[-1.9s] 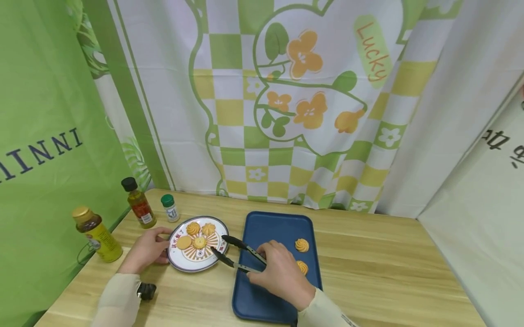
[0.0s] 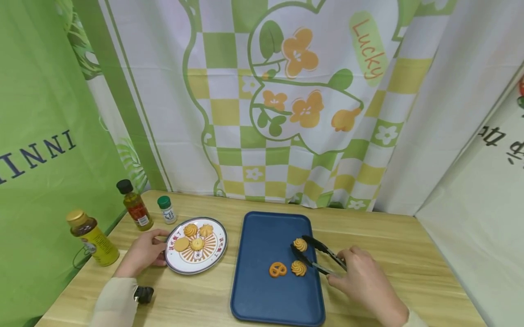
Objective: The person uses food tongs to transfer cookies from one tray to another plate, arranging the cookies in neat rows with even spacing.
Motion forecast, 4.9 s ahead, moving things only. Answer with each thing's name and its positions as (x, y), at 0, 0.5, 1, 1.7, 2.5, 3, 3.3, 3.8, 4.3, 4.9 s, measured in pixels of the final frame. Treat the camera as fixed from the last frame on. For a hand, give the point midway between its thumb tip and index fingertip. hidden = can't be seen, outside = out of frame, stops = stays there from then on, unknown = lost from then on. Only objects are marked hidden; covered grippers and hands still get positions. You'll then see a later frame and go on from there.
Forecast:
black-tipped metal tongs: (326, 262) (326, 262) (322, 259) (299, 253) (247, 248) (239, 247) (239, 248) (242, 250) (268, 258) (289, 274)
round swirl butter cookie: (300, 244) (300, 245) (295, 244) (271, 237) (222, 239) (215, 239) stops
right hand: (335, 266) (335, 266) (331, 264) (307, 256) (258, 251) (249, 250) (249, 251) (252, 253) (276, 261) (298, 278)

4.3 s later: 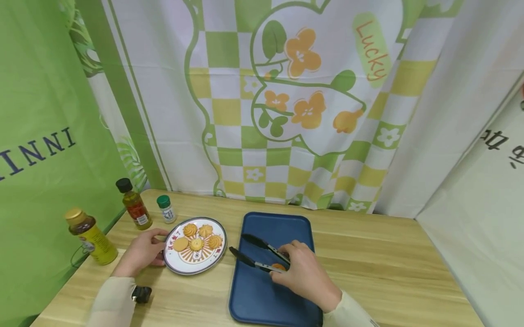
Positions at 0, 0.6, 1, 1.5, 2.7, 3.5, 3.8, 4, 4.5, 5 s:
black-tipped metal tongs: (268, 259) (289, 276) (305, 283) (306, 287) (307, 292) (289, 269) (276, 260) (261, 259) (221, 263) (217, 268)
pretzel-shaped cookie: (278, 269) (278, 269) (278, 269) (278, 269) (273, 273) (259, 252) (248, 244) (233, 244) (192, 255) (188, 259)
right hand: (276, 262) (298, 280) (312, 288) (315, 293) (315, 297) (298, 273) (285, 264) (270, 262) (232, 265) (226, 269)

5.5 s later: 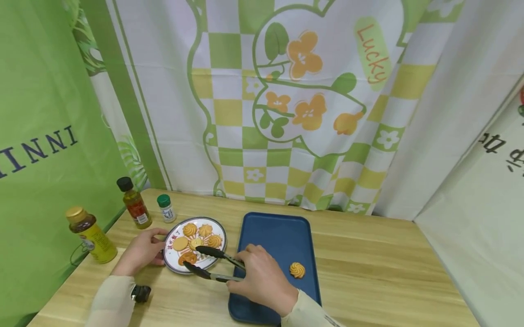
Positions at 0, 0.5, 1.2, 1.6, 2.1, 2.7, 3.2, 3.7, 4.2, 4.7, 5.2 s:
black-tipped metal tongs: (224, 268) (250, 278) (288, 282) (313, 281) (328, 289) (333, 293) (331, 293) (326, 287) (306, 275) (258, 267) (237, 264)
round swirl butter cookie: (297, 270) (297, 270) (297, 270) (297, 270) (297, 270) (297, 270) (297, 270) (292, 265) (274, 256) (228, 252) (209, 252)
right hand: (235, 271) (259, 283) (295, 286) (318, 284) (336, 292) (342, 298) (340, 298) (333, 290) (312, 278) (267, 270) (247, 267)

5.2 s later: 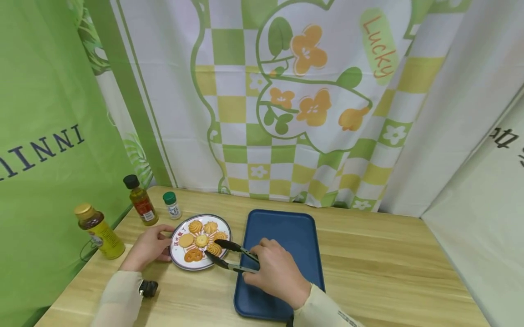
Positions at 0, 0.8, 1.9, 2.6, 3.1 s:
black-tipped metal tongs: (242, 261) (242, 262) (335, 260) (374, 272) (376, 275)
right hand: (251, 264) (252, 265) (337, 259) (378, 275) (377, 277)

